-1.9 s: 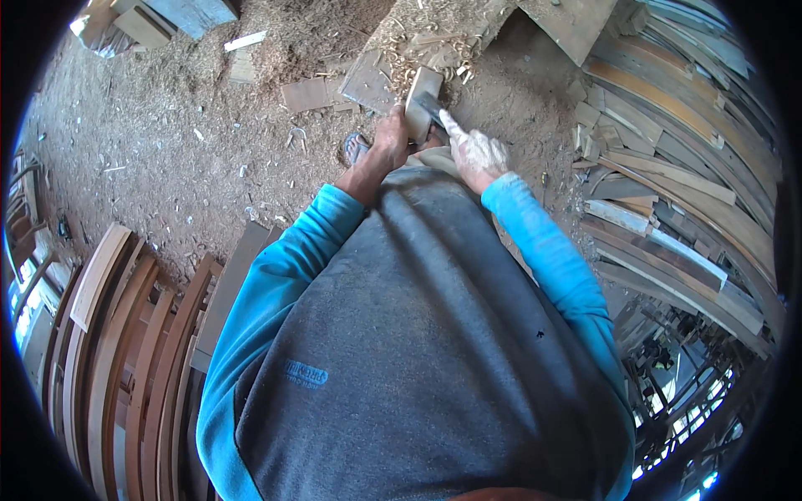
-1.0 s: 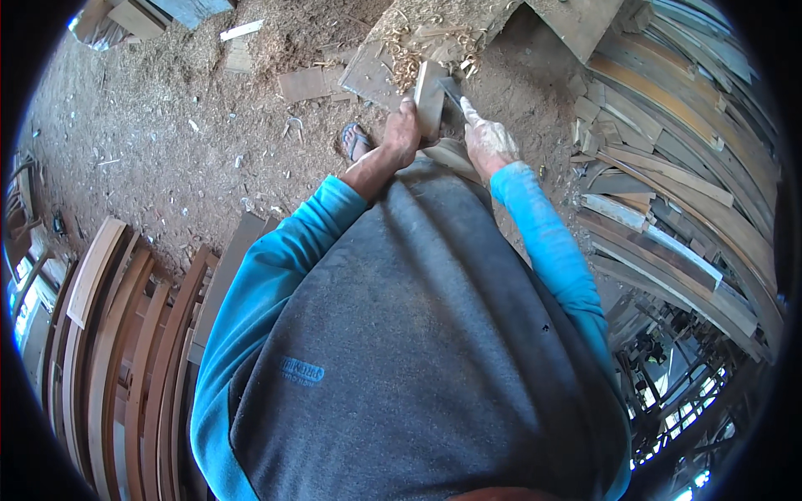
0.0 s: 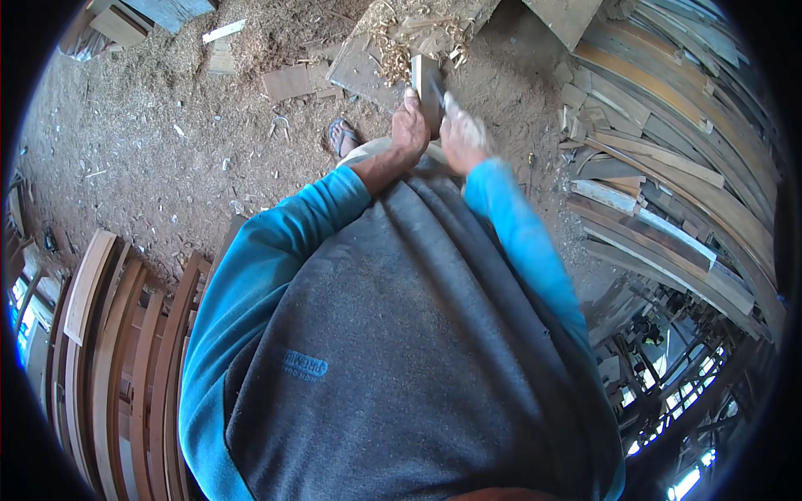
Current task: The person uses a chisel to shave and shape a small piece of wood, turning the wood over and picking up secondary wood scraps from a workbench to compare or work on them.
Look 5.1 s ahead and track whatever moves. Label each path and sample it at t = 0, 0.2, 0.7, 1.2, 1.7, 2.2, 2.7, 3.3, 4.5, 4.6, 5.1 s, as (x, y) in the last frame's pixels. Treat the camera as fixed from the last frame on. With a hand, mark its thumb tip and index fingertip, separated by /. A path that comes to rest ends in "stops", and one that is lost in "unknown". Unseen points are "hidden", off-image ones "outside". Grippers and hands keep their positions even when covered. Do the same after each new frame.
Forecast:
small pale wooden block: (426, 93) (422, 90) (425, 91) (423, 90) (424, 90) (419, 88) (430, 92) (428, 94) (411, 61) (406, 73) (406, 73)
wide chisel with dark handle: (449, 105) (439, 128) (446, 111) (441, 113) (444, 119) (439, 123) (452, 105) (452, 107) (500, 147) (494, 150) (478, 164)
left hand: (408, 90)/(422, 111) (406, 90)/(420, 110) (407, 92)/(419, 110) (399, 91)/(416, 115) (408, 88)/(419, 109) (411, 92)/(412, 103) (409, 91)/(418, 111) (412, 94)/(417, 106) (424, 70)/(415, 57) (444, 73)/(446, 69) (482, 97)/(491, 121)
right hand: (436, 125)/(445, 100) (440, 133)/(442, 117) (441, 126)/(441, 103) (437, 124)/(433, 100) (435, 127)/(443, 101) (434, 133)/(442, 112) (440, 121)/(443, 102) (445, 126)/(450, 112) (501, 140)/(476, 140) (496, 143)/(471, 144) (474, 156)/(455, 154)

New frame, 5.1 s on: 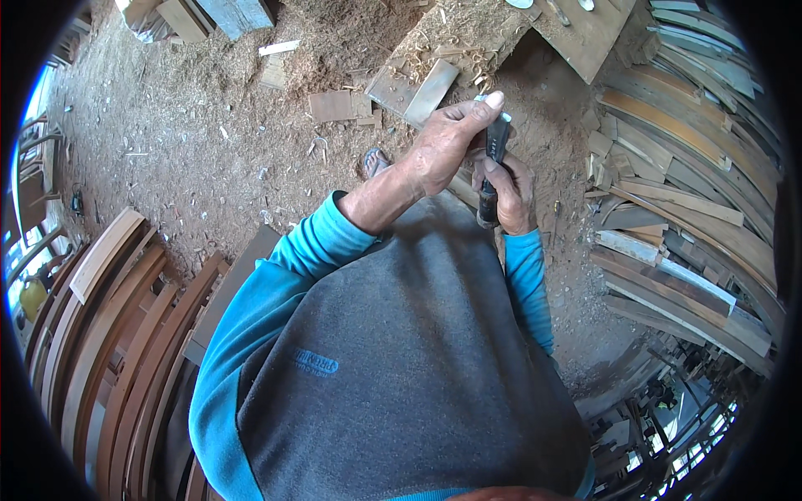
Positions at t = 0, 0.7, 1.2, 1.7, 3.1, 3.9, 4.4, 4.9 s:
left hand: (493, 98)/(503, 124) (494, 133)/(509, 128) (483, 124)/(495, 116) (465, 116)/(470, 127) (443, 119)/(427, 98) (439, 101)/(423, 54) (422, 73)/(415, 67) (403, 78)/(406, 83)
right hand: (488, 160)/(472, 160) (499, 176)/(478, 175) (493, 172)/(482, 169) (489, 166)/(494, 149) (501, 169)/(497, 165) (495, 170)/(488, 170) (509, 168)/(499, 160) (499, 169)/(492, 158)

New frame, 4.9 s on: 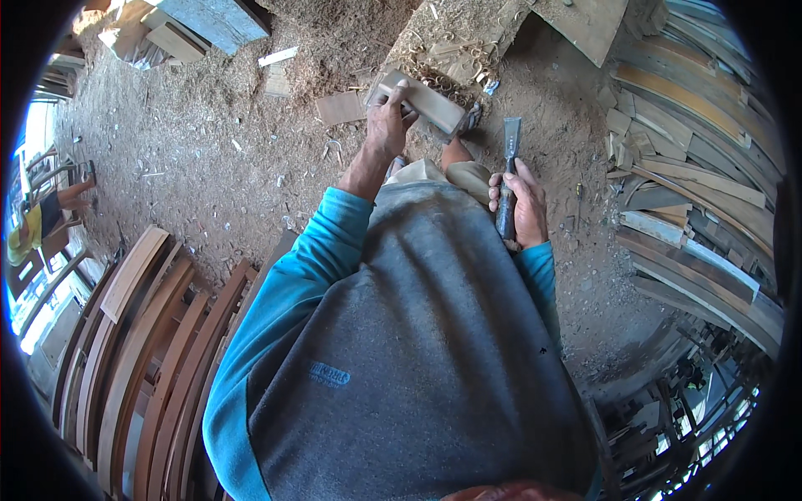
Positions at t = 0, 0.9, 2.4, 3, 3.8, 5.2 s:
small pale wooden block: (424, 103) (438, 115) (444, 117) (443, 113) (450, 112) (451, 113)
wide chisel with dark handle: (509, 179) (468, 162) (467, 131) (466, 142) (481, 121) (481, 152)
left hand: (401, 84)/(405, 87) (426, 99)/(453, 103) (431, 105)/(450, 115) (433, 98)/(451, 106) (439, 98)/(454, 110) (439, 94)/(459, 108)
right hand: (508, 174)/(501, 161) (467, 176)/(464, 147) (465, 144)/(461, 121) (465, 154)/(460, 127) (478, 140)/(470, 111) (472, 149)/(475, 155)

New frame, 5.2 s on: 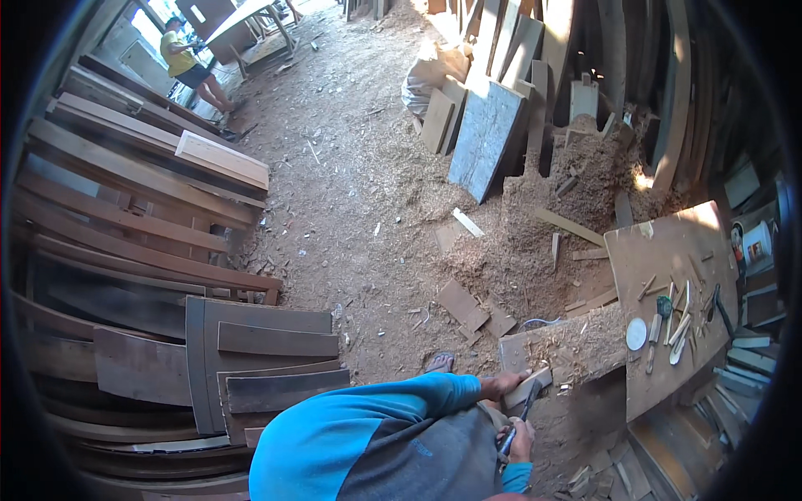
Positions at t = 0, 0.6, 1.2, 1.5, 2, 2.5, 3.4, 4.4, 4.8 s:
left hand: (530, 369)/(529, 386) (523, 372)/(522, 381) (523, 370)/(515, 381) (523, 388)/(521, 386) (513, 379)/(515, 374) (529, 374)/(517, 382) (524, 378)/(518, 380) (527, 366)/(519, 384) (526, 368)/(514, 382)
right hand: (517, 418)/(513, 422) (503, 430)/(523, 411) (507, 424)/(523, 410) (515, 425)/(532, 411) (508, 418)/(524, 409) stops

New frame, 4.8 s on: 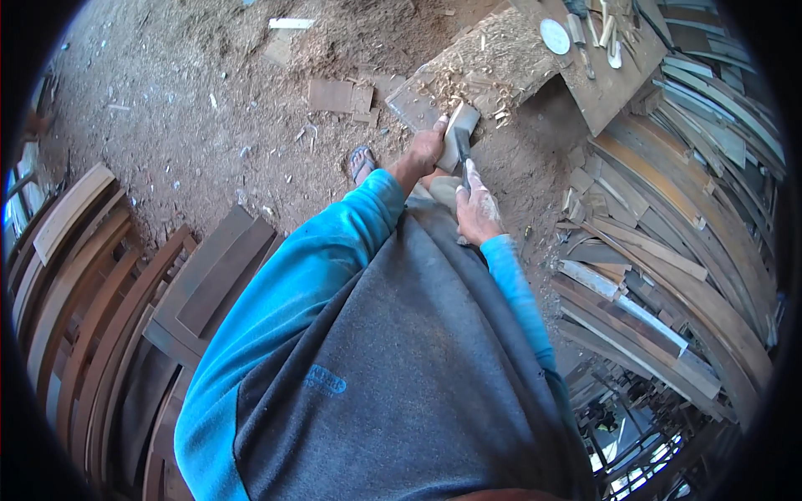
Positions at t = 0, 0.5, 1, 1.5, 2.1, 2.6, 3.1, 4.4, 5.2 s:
small pale wooden block: (456, 135) (460, 137) (455, 134) (457, 140) (459, 137) (457, 137) (452, 137) (441, 144) (445, 142)
wide chisel with dark handle: (467, 174) (480, 157) (472, 172) (475, 163) (498, 147) (511, 159) (473, 179) (491, 154) (494, 156)
right hand: (461, 182)/(474, 157) (469, 175)/(479, 155) (469, 176)/(477, 151) (467, 175)/(474, 151) (485, 151)/(494, 131) (500, 156)/(490, 154) (471, 181)/(471, 190) (492, 153)/(492, 160) (488, 158)/(490, 165)

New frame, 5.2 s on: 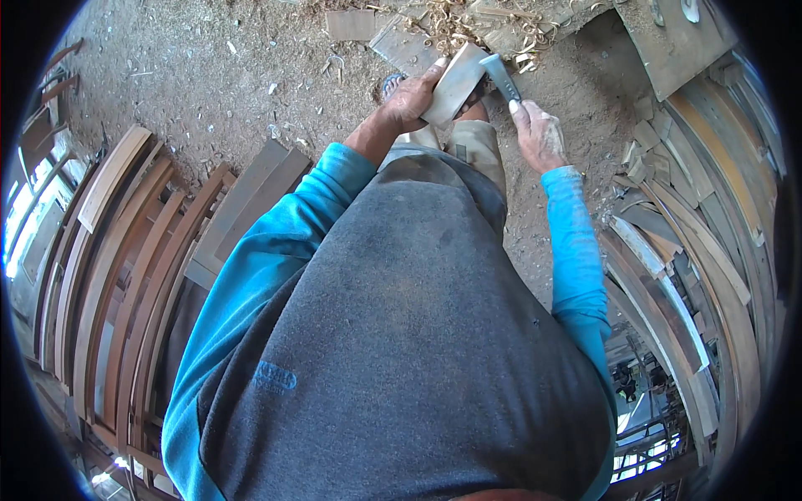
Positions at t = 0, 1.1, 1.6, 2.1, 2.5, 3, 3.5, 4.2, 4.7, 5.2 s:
small pale wooden block: (454, 85) (451, 83) (450, 83) (451, 82) (451, 76) (449, 42) (430, 80) stops
wide chisel with dark handle: (518, 105) (510, 103) (501, 102) (483, 114) (537, 113) (519, 159) (501, 192) (498, 202) (504, 181) (495, 177)
left hand: (440, 63)/(464, 80) (438, 58)/(468, 79) (437, 56)/(465, 81) (437, 56)/(466, 83) (457, 65)/(456, 79) (446, 49)/(436, 24) (523, 112)/(542, 108) (524, 142)/(540, 158) (501, 145)/(518, 130) (462, 113)/(481, 120)
right hand: (508, 108)/(513, 116) (508, 102)/(511, 110) (497, 104)/(499, 110) (486, 109)/(494, 118) (538, 97)/(519, 95) (541, 145)/(495, 135) (524, 185)/(473, 168) (506, 201)/(477, 181) (494, 182)/(500, 170) (481, 174)/(496, 166)

